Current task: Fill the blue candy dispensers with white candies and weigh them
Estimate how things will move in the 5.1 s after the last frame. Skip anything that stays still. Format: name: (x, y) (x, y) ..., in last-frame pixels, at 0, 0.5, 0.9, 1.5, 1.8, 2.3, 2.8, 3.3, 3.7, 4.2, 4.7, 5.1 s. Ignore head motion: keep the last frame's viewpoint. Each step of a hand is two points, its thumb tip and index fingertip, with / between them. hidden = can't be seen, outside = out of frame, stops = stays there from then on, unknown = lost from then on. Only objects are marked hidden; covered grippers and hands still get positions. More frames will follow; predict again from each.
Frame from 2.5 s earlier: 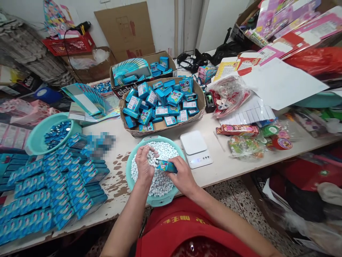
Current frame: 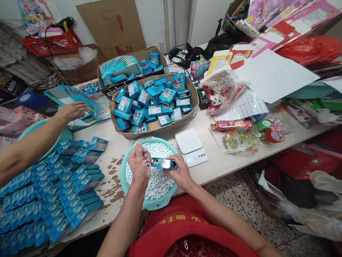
blue candy dispenser: (162, 163) (163, 163) (162, 162) (192, 137) (192, 135) (192, 134) (192, 134) (192, 134) (192, 134) (192, 134) (180, 148) (176, 151)
blue candy dispenser: hidden hidden hidden hidden hidden (169, 148) (180, 181) (185, 182) (226, 163) (225, 157) stops
left hand: (143, 143)/(145, 153) (142, 141)/(145, 151) (145, 142)/(148, 152) (144, 132)/(142, 131) (145, 118)/(140, 109) (167, 150)/(161, 137) (132, 152)/(128, 150) (134, 150)/(132, 153) (169, 156)/(167, 155) (154, 146)/(154, 149) (153, 129)/(157, 140) (161, 127)/(163, 137)
right hand: (164, 169)/(165, 160) (163, 168)/(166, 160) (163, 167)/(164, 159) (191, 140)/(194, 136) (191, 138)/(196, 132) (178, 156)/(182, 143) (180, 176)/(181, 171) (184, 178)/(183, 172) (223, 161)/(229, 161) (206, 144)/(217, 135) (179, 149)/(180, 142) (176, 154)/(175, 147)

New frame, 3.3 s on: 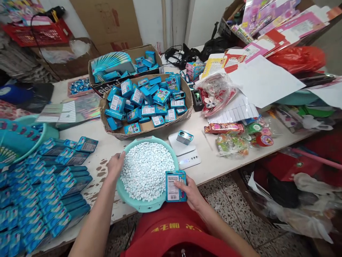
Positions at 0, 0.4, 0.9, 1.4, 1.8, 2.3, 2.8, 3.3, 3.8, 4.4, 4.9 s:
blue candy dispenser: (185, 138) (185, 138) (185, 138) (172, 151) (167, 155) (183, 138) stops
blue candy dispenser: (176, 186) (218, 166) (216, 160) (216, 160) (216, 160) (216, 160) (216, 159) (204, 175) (160, 170) (158, 166) (160, 165)
left hand: (124, 153)/(122, 155) (160, 159)/(159, 158) (145, 149)/(145, 152) (143, 132)/(146, 144) (151, 130)/(153, 140) (146, 154)/(142, 151) (155, 154)/(152, 156) (141, 154)/(142, 154) (138, 151)/(140, 156) (143, 147)/(142, 150) (144, 144)/(143, 149)
right hand: (175, 183)/(174, 177) (214, 165)/(221, 165) (197, 147)/(208, 139) (171, 153)/(172, 146) (167, 157)/(166, 150) (181, 139)/(183, 135) (213, 157)/(223, 155) (203, 175)/(206, 168) (153, 177)/(158, 168) (150, 172)/(154, 162) (150, 171)/(154, 161)

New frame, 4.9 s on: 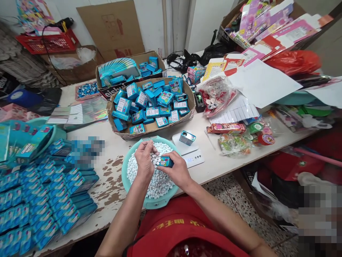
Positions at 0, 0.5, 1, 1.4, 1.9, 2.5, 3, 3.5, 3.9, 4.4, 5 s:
blue candy dispenser: (187, 138) (187, 138) (187, 138) (187, 138) (189, 137) (110, 144) (107, 149) stops
blue candy dispenser: (166, 162) (167, 162) (168, 163) (195, 169) (205, 166) (194, 161) (192, 164) (174, 177) (164, 168) (164, 165) (164, 164)
left hand: (152, 141)/(151, 145) (159, 141)/(158, 145) (147, 144)/(145, 147) (177, 136)/(180, 136) (182, 132)/(188, 129) (111, 146)/(102, 142) (129, 148)/(130, 146) (157, 153)/(155, 156) (146, 151)/(146, 154) (149, 144)/(143, 149) (149, 142)/(149, 149)
right hand: (158, 167)/(161, 157) (160, 167)/(163, 157) (166, 169)/(170, 158) (195, 171)/(198, 162) (203, 165)/(206, 160) (191, 163)/(195, 156) (189, 166)/(193, 158) (171, 183)/(175, 173) (159, 172)/(161, 163) (156, 171)/(160, 161) (156, 171)/(160, 159)

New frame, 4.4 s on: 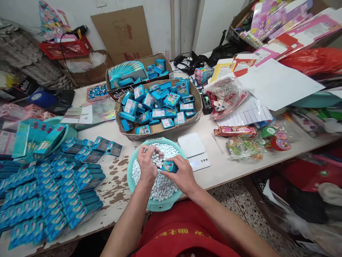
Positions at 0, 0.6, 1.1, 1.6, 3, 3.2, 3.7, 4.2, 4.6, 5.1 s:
blue candy dispenser: (169, 166) (169, 166) (169, 165) (195, 146) (193, 141) stops
blue candy dispenser: (172, 100) (172, 100) (172, 100) (172, 100) (203, 190) (191, 200) (180, 174) (165, 170) (166, 168) (166, 167)
left hand: (154, 145)/(148, 149) (155, 142)/(155, 149) (159, 142)/(157, 147) (155, 135)/(155, 134) (168, 151)/(167, 147) (169, 156)/(167, 155) (154, 154)/(153, 156) (150, 150)/(150, 154) (155, 147)/(153, 153) (157, 145)/(155, 150)
right hand: (161, 172)/(165, 162) (161, 172)/(166, 160) (160, 169)/(164, 158) (193, 148)/(196, 141) (200, 187)/(203, 179) (186, 200)/(189, 190) (172, 177)/(177, 169) (160, 174)/(161, 165) (161, 172)/(162, 164) (160, 170)/(162, 162)

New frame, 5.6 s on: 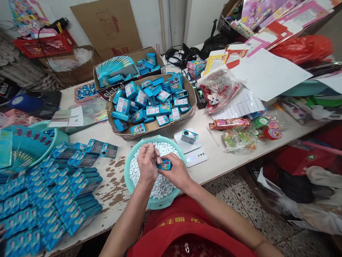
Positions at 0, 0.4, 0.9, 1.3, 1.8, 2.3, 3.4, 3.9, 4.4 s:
blue candy dispenser: (164, 165) (171, 178) (173, 169) (163, 167) (164, 167) (167, 165) (222, 166) (230, 163) (233, 163)
left hand: (153, 146)/(154, 148) (162, 152)/(160, 152) (153, 150)/(152, 155) (146, 149)/(147, 154) (149, 146)/(151, 154) (152, 144)/(151, 151) (165, 154)/(161, 157) (160, 147)/(158, 148) (185, 137)/(183, 136)
right hand: (158, 169)/(159, 161) (166, 184)/(169, 170) (168, 174)/(171, 164) (158, 174)/(158, 165) (159, 170)/(161, 162) (162, 169)/(164, 160) (217, 167)/(221, 161) (224, 162)/(227, 158) (229, 162)/(232, 159)

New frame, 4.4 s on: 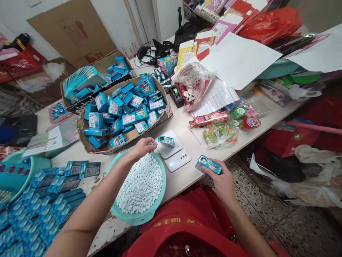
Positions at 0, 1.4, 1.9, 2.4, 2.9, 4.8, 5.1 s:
blue candy dispenser: (208, 166) (210, 169) (211, 171) (206, 171) (202, 175) (200, 178) (203, 177)
left hand: (157, 147)/(156, 146) (168, 153)/(169, 154) (171, 152)/(173, 153) (142, 170)/(142, 168) (132, 168)/(131, 170) unknown
right hand: (204, 166)/(209, 161) (205, 169)/(210, 162) (207, 170)/(212, 165) (202, 172)/(207, 165) (197, 175)/(203, 168) (194, 178)/(200, 170) (198, 178)/(203, 170)

